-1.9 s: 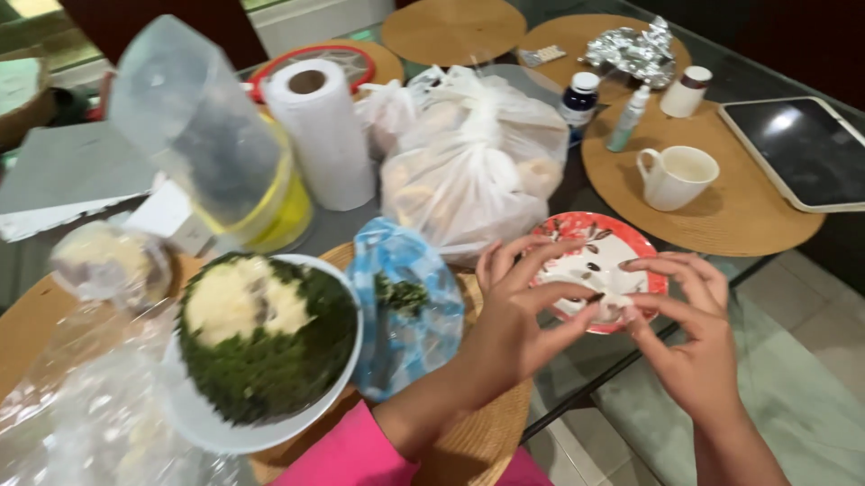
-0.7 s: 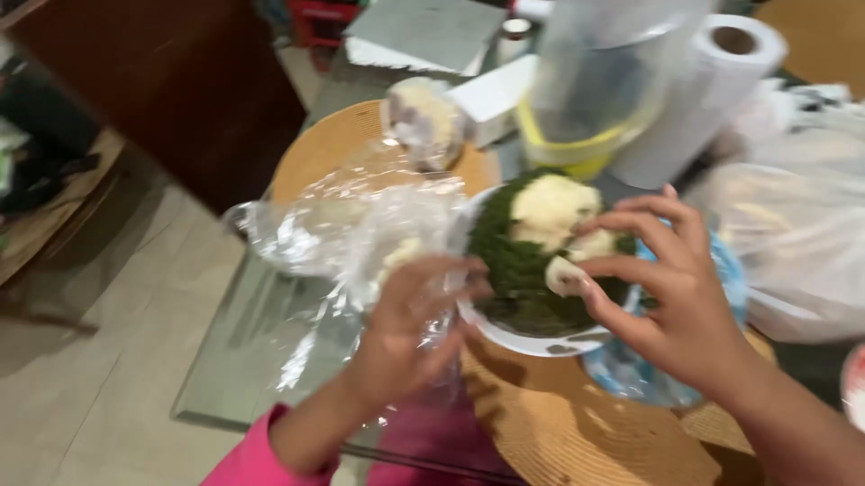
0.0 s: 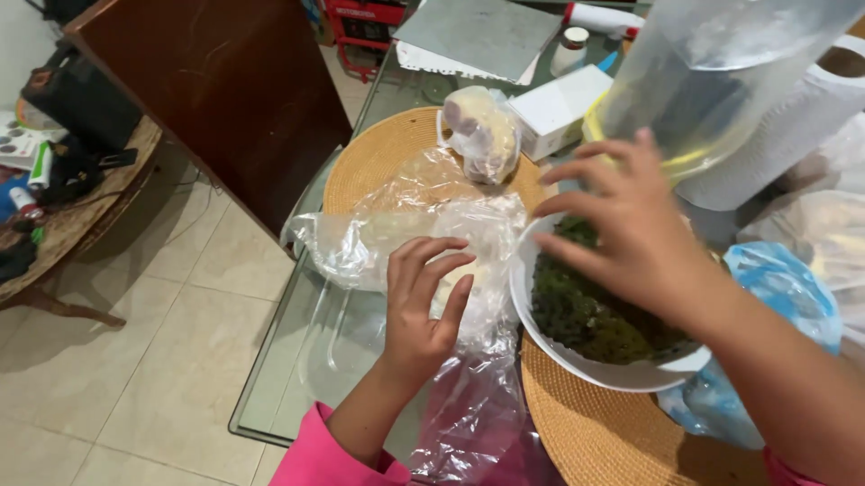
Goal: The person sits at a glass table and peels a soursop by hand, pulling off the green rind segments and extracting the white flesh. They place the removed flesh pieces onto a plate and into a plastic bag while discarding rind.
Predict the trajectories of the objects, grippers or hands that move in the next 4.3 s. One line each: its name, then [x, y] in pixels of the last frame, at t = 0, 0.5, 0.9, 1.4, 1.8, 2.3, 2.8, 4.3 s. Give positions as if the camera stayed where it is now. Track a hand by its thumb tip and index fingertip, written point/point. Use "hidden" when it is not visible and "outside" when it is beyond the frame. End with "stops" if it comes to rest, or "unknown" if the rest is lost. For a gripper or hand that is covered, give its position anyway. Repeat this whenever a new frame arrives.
white soursop pulp chunk: hidden hidden hidden [660, 261] [678, 253] [703, 240] [697, 249] [701, 248]
left hand: [472, 281]/[469, 260] [614, 320]/[622, 286] [671, 241]/[692, 199] [662, 243]/[684, 205] [666, 248]/[683, 219] [686, 267]/[689, 240] [686, 268]/[679, 251] [687, 259]/[682, 247]
right hand: [542, 245]/[547, 218] [709, 280]/[716, 257] [668, 281]/[673, 253] [662, 282]/[669, 257] [680, 268]/[691, 252] [708, 261]/[720, 245] [702, 269]/[710, 247] [703, 270]/[709, 247]

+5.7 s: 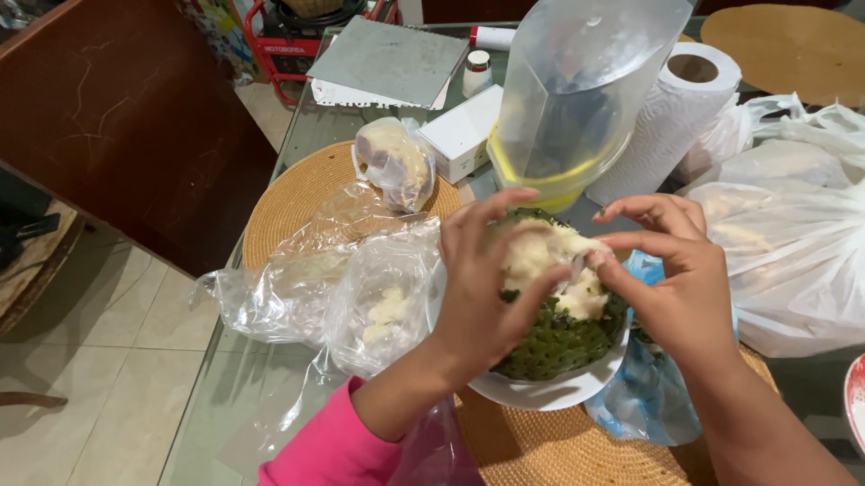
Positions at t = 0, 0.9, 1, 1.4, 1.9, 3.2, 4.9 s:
white soursop pulp chunk: [587, 252] [586, 256] [586, 255] [584, 254] [571, 263] hidden hidden
dark soursop seed: hidden [571, 265] [574, 263] [568, 264] [537, 246] hidden hidden
left hand: [565, 272]/[551, 242] [573, 292]/[564, 270] [573, 291]/[563, 269] [569, 281]/[564, 263] [539, 262]/[535, 244] [570, 299]/[566, 274] outside
right hand: [592, 259]/[592, 245] [590, 270]/[588, 255] [592, 270]/[590, 255] [593, 271]/[589, 257] [578, 284]/[577, 268] [591, 289]/[587, 270] outside

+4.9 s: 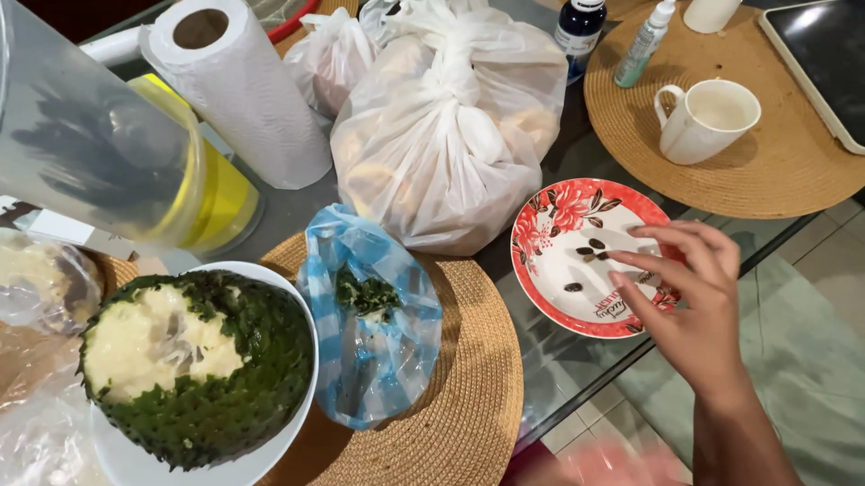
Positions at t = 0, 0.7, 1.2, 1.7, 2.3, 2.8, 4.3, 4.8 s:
left hand: [497, 477]/[551, 425] [615, 425]/[581, 314] [258, 436]/[235, 402] [202, 399]/[196, 394] [233, 376]/[220, 379] [219, 382]/[196, 396] [149, 385]/[128, 365] [155, 378]/[151, 365]
right hand: [616, 280]/[617, 253] [596, 326]/[592, 295] [354, 415]/[320, 386] [252, 354]/[236, 335] [260, 344]/[239, 314] [251, 353]/[231, 318] [219, 342]/[190, 324] [206, 340]/[170, 330]

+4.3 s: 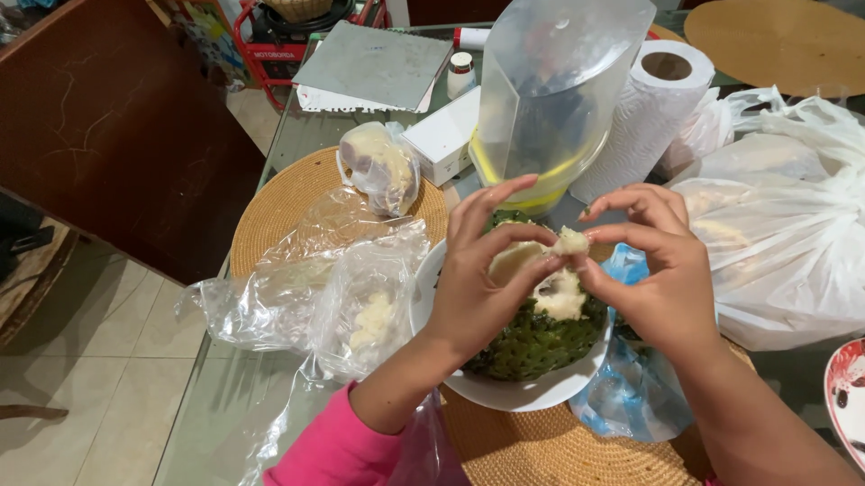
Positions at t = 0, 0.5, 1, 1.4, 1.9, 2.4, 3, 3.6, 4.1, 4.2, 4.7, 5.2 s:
white soursop pulp chunk: [570, 243] [564, 249] [575, 242] [572, 237] [574, 233] [566, 232] [563, 245] [570, 246] [563, 250] [560, 250] [538, 248] [406, 259]
dark soursop seed: hidden hidden hidden [575, 250] [577, 238] [555, 239] [544, 246] [543, 245] [518, 230] [516, 228] [499, 201] [393, 217]
left hand: [559, 267]/[550, 246] [553, 265]/[554, 255] [561, 272]/[551, 260] [553, 259]/[540, 242] [548, 262]/[541, 227] [552, 261]/[541, 235] [548, 261]/[542, 244] [544, 259]/[542, 246] [521, 246]/[519, 234] [519, 243]/[517, 230] [502, 220]/[495, 206] [384, 221]/[387, 211]
right hand: [581, 267]/[581, 242] [582, 260]/[575, 239] [592, 238]/[583, 226] [592, 245]/[568, 244] [594, 238]/[577, 248] [574, 254]/[573, 247] [568, 275]/[568, 262] [577, 272]/[575, 259] [572, 265]/[575, 255] [570, 269]/[570, 256] [546, 268]/[545, 255] [421, 276]/[418, 260]

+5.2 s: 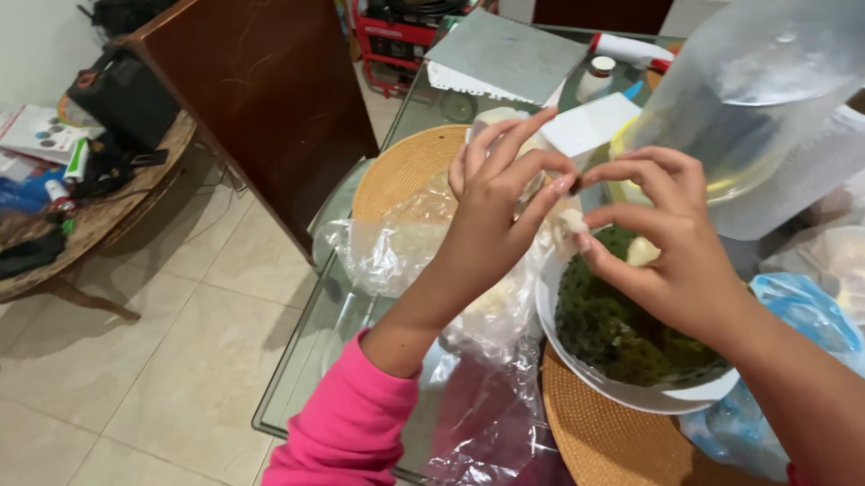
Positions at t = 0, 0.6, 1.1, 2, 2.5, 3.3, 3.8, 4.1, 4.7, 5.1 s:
white soursop pulp chunk: [570, 227] [507, 251] hidden hidden hidden hidden hidden hidden hidden hidden
dark soursop seed: [573, 182] [480, 271] [481, 270] [481, 267] hidden hidden hidden hidden hidden hidden
left hand: [565, 183]/[566, 176] [487, 262]/[488, 256] [481, 274]/[471, 280] [480, 274]/[479, 268] [584, 326]/[582, 311] [759, 397]/[777, 362] [656, 281]/[677, 256] [656, 279]/[673, 255] [669, 277]/[688, 253] [674, 278]/[695, 256]
right hand: [583, 247]/[583, 231] [521, 255]/[524, 241] [515, 261]/[522, 251] [538, 281]/[531, 256] [645, 359]/[646, 331] outside outside [839, 359]/[856, 317] [695, 291]/[703, 278] [695, 299]/[700, 275]

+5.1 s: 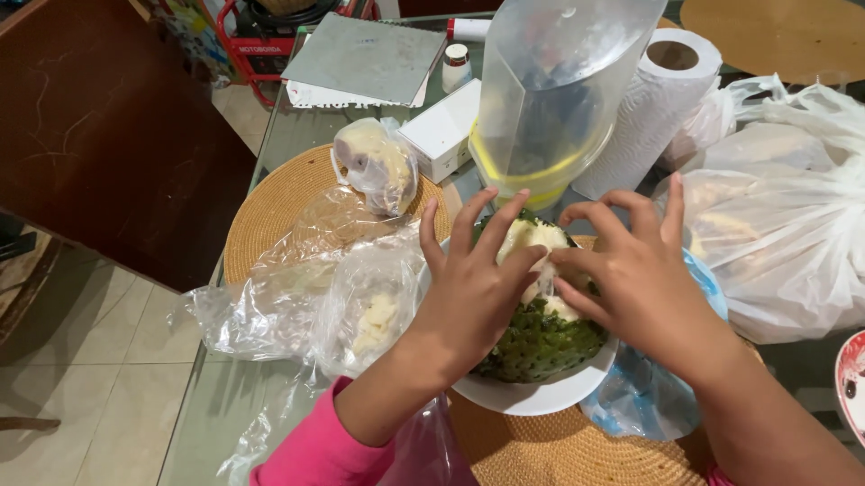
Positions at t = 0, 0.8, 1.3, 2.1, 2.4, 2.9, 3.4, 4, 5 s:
white soursop pulp chunk: hidden [574, 266] [574, 262] [562, 256] [565, 258] [606, 238] [598, 236] [578, 255] [557, 275]
dark soursop seed: hidden hidden hidden hidden hidden [585, 246] [576, 246] [556, 260] [543, 247]
left hand: [531, 277]/[542, 251] [547, 281]/[549, 259] [558, 285]/[555, 266] [553, 273]/[543, 259] [551, 271]/[548, 259] [561, 277]/[546, 261] [538, 253]/[515, 218] [557, 270]/[551, 258] [543, 259]/[541, 242]
right hand: [560, 289]/[559, 264] [584, 278]/[585, 256] [581, 280]/[582, 254] [564, 279]/[563, 256] [578, 273]/[575, 248] [611, 251]/[600, 227] [600, 258]/[592, 236] [583, 273]/[575, 254] [570, 298]/[566, 276]

